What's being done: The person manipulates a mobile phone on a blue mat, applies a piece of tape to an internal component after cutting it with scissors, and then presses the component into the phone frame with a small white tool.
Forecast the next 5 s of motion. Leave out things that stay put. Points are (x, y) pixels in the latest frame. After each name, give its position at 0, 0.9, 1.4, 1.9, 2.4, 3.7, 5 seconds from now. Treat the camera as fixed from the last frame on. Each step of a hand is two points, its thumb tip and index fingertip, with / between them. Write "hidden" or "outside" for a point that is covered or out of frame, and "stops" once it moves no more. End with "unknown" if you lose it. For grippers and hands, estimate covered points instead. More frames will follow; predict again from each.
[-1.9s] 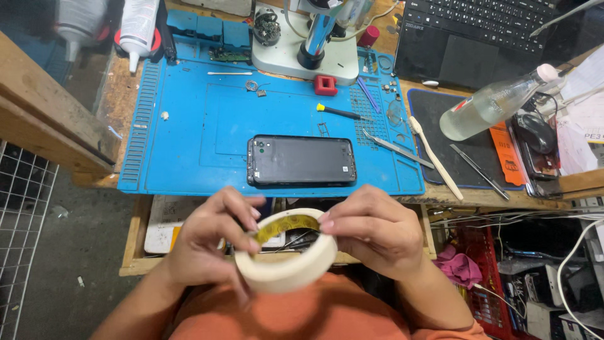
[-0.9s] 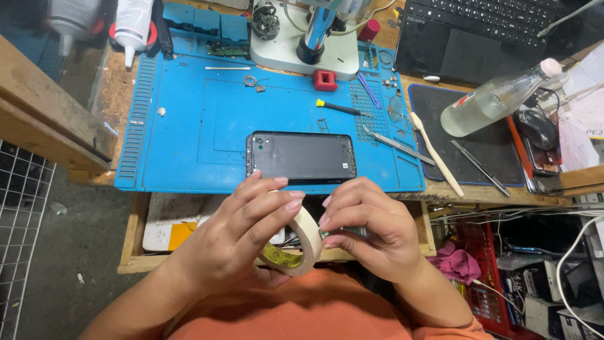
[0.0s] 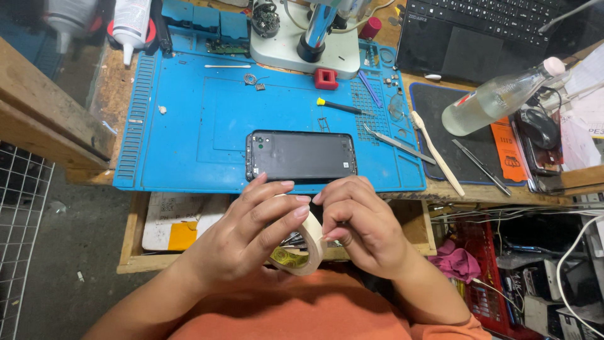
roll of masking tape: (294, 241) (301, 241) (302, 247) (302, 276) (306, 276) (301, 269) (299, 269)
left hand: (298, 272)/(303, 212) (306, 275)/(309, 207) (318, 286)/(304, 203) (316, 258)/(314, 232) (318, 238)/(313, 234) (305, 224)/(302, 230) (304, 223)/(301, 230)
right hand: (322, 233)/(330, 226) (322, 223)/(329, 219) (331, 213)/(340, 210) (321, 236)/(331, 230) (349, 218)/(364, 189) (461, 137)/(446, 122) (450, 156)/(457, 140)

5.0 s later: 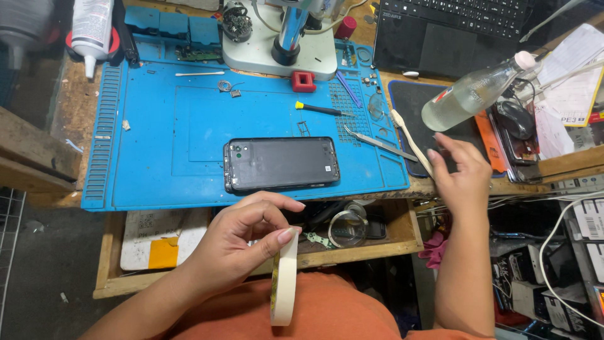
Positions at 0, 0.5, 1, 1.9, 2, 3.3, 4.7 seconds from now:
roll of masking tape: (283, 280) (284, 280) (282, 278) (274, 274) (273, 274) (273, 277) (201, 260)
curved metal tweezers: (380, 144) (380, 144) (414, 136) (429, 150) (428, 150) (425, 147) (430, 155)
left hand: (285, 233)/(283, 240) (285, 234)/(283, 241) (283, 229)/(281, 237) (276, 227)/(276, 232) (276, 228)/(275, 232) (274, 231)/(273, 235) (188, 202)/(190, 204)
right hand: (431, 153)/(438, 137) (394, 157)/(388, 142) (426, 147)/(421, 131) (433, 158)/(434, 150) (428, 157)/(430, 150) (425, 147)/(424, 134) (259, 237)/(230, 237)

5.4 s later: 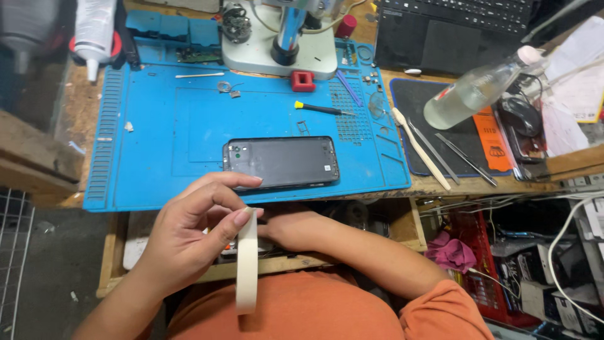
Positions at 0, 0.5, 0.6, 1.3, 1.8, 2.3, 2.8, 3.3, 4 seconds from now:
roll of masking tape: (246, 264) (254, 263) (254, 263) (260, 274) (261, 274) (258, 280) (256, 280) (254, 283) (253, 285)
yellow-handled scissors: hidden hidden hidden hidden hidden (482, 126) (556, 153) (340, 249) (328, 248)
left hand: (242, 214)/(244, 219) (247, 216)/(248, 221) (247, 217)/(247, 223) (262, 220)/(262, 226) (264, 220)/(265, 227) (264, 221)/(269, 227) (269, 222)/(270, 227) (271, 224)/(273, 227) (273, 226)/(275, 229)
right hand: (252, 233)/(247, 232) (325, 260)/(308, 252) (424, 207)/(409, 199) (474, 80)/(482, 84) (483, 115)/(489, 114) (477, 134)/(492, 134) (546, 154)/(553, 146) (368, 275)/(342, 251) (353, 261)/(331, 254)

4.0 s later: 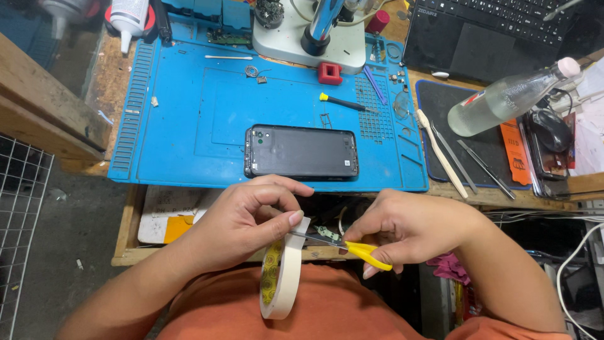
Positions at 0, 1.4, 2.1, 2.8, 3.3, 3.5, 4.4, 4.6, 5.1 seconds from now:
roll of masking tape: (280, 275) (313, 243) (313, 208) stops
yellow-handled scissors: (345, 246) (358, 255) (356, 232) (324, 234) (317, 235) stops
small piece of masking tape: (300, 226) (308, 175) (307, 172) (304, 205) (301, 194) stops
left hand: (296, 219)/(296, 222) (295, 199)/(297, 179) (289, 183)/(298, 172) (294, 210)/(294, 203) (287, 199)/(288, 192) (289, 201)/(289, 197) (293, 202)/(290, 197) stops
right hand: (371, 262)/(348, 253) (330, 273)/(341, 245) (330, 260)/(337, 219) (312, 272)/(309, 237) (305, 269)/(305, 238) (304, 269)/(303, 236) (302, 266)/(302, 236) stops

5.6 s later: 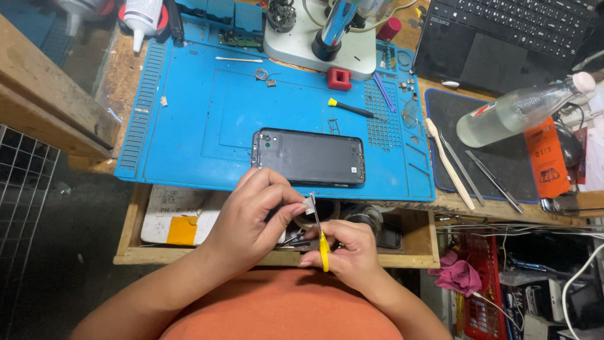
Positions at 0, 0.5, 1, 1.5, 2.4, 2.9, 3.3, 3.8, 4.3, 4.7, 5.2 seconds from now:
yellow-handled scissors: (321, 235) (430, 170) (423, 157) (421, 157) stops
small piece of masking tape: (309, 205) (308, 201) (289, 157) (317, 157) (308, 143) (304, 135) stops
left hand: (299, 209)/(297, 203) (298, 207)/(301, 198) (280, 171)/(284, 157) (295, 174)/(311, 156) (285, 122)/(291, 114) (296, 128)/(301, 124) (299, 132)/(302, 128) (300, 133)/(303, 128) (298, 133)/(302, 129) (300, 135)/(301, 131) (299, 133)/(293, 122)
right hand: (302, 262)/(311, 234) (410, 190)/(443, 174) (417, 184)/(443, 169) (363, 159)/(359, 147) (312, 144)/(318, 138) (308, 139)/(316, 133) (308, 141)/(314, 133) (310, 140)/(315, 133) (309, 139)/(315, 134) (312, 138)/(330, 137) (309, 134)/(313, 129)

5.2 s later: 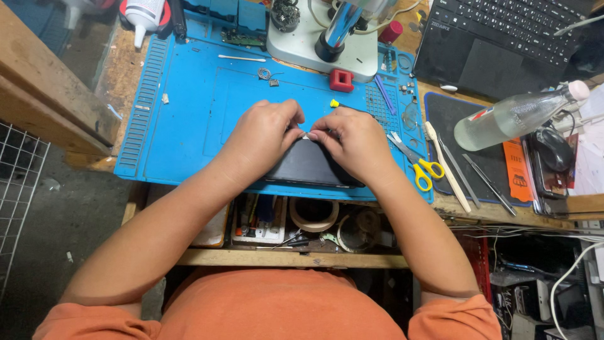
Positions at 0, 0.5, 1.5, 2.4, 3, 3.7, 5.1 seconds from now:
left hand: (302, 135)/(296, 124) (302, 134)/(296, 125) (298, 133)/(296, 126) (301, 135)/(303, 130) (301, 139)/(301, 135) (304, 146)/(303, 137) (300, 135)/(287, 129)
right hand: (312, 137)/(316, 131) (312, 138)/(319, 134) (338, 152)/(305, 141) (320, 147)/(314, 132) (318, 145)/(313, 137) (326, 147)/(324, 130) (300, 139)/(301, 131)

